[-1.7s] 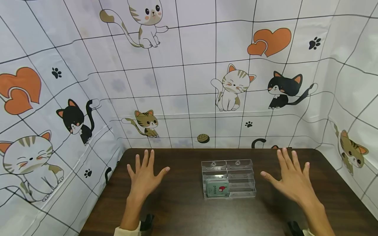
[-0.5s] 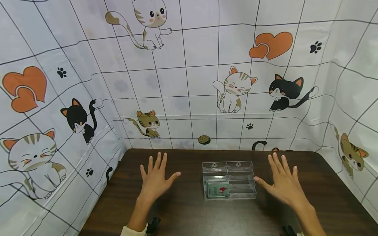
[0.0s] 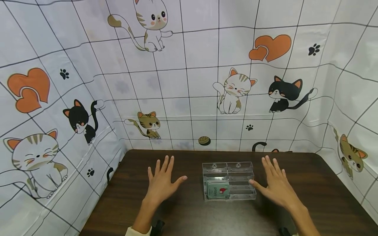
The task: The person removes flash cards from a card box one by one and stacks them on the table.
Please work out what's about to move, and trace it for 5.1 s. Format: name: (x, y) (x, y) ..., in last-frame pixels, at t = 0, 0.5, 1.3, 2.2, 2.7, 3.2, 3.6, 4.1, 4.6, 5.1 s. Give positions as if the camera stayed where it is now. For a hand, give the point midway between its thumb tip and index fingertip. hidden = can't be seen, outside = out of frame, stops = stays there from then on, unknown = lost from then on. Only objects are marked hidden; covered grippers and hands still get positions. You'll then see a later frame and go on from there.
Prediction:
right hand: (258, 168) (254, 170) (252, 169) (251, 171) (252, 171) (252, 172) stops

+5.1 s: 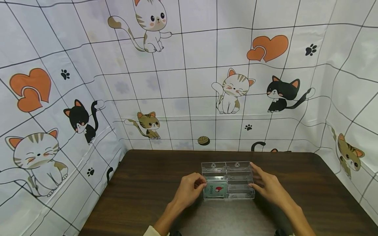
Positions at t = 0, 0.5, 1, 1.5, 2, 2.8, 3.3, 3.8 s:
green pitaya flash card: (217, 188) (214, 185) (209, 183) (203, 179) (197, 177) (191, 177) (189, 177) (185, 179)
left hand: (208, 184) (205, 180) (202, 175) (195, 172) (189, 169) (184, 170) (182, 170) (179, 172)

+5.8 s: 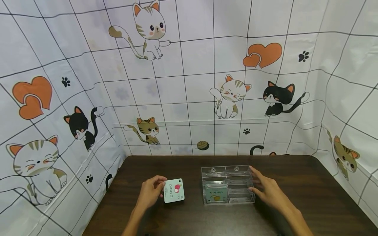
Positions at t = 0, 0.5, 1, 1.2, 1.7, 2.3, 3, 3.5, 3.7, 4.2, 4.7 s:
left hand: (167, 181) (168, 185) (168, 186) (168, 186) (168, 184) (168, 181) (171, 177) (174, 178) (176, 178) (180, 180) (183, 180)

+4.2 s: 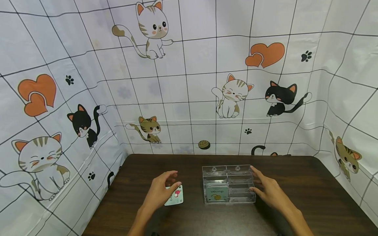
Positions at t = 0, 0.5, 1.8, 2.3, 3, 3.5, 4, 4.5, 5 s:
left hand: (181, 178) (184, 179) (194, 180) (197, 180) (203, 183) (206, 184) (208, 185) (211, 186) (214, 188)

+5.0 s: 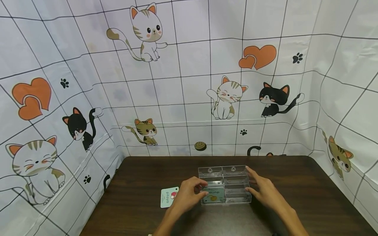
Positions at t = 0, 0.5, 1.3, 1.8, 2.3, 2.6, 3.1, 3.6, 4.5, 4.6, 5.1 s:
green durian flash card: (214, 195) (214, 194) (213, 194) (212, 193) (211, 191) (210, 189) (209, 187) (206, 188) (201, 190) (200, 189) (197, 188)
left hand: (210, 189) (210, 190) (209, 189) (208, 186) (207, 184) (206, 182) (204, 180) (201, 180) (196, 182) (196, 182) (192, 180)

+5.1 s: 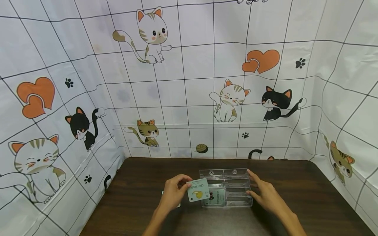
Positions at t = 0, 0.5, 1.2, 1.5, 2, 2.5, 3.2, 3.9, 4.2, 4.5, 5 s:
green durian flash card: (198, 190) (197, 191) (189, 190) (186, 192) (182, 192) (177, 192) (171, 193) (169, 194) (169, 195) (170, 196) (169, 199)
left hand: (193, 182) (191, 183) (185, 182) (182, 184) (177, 184) (173, 184) (167, 184) (165, 185) (165, 186) (166, 187) (166, 189)

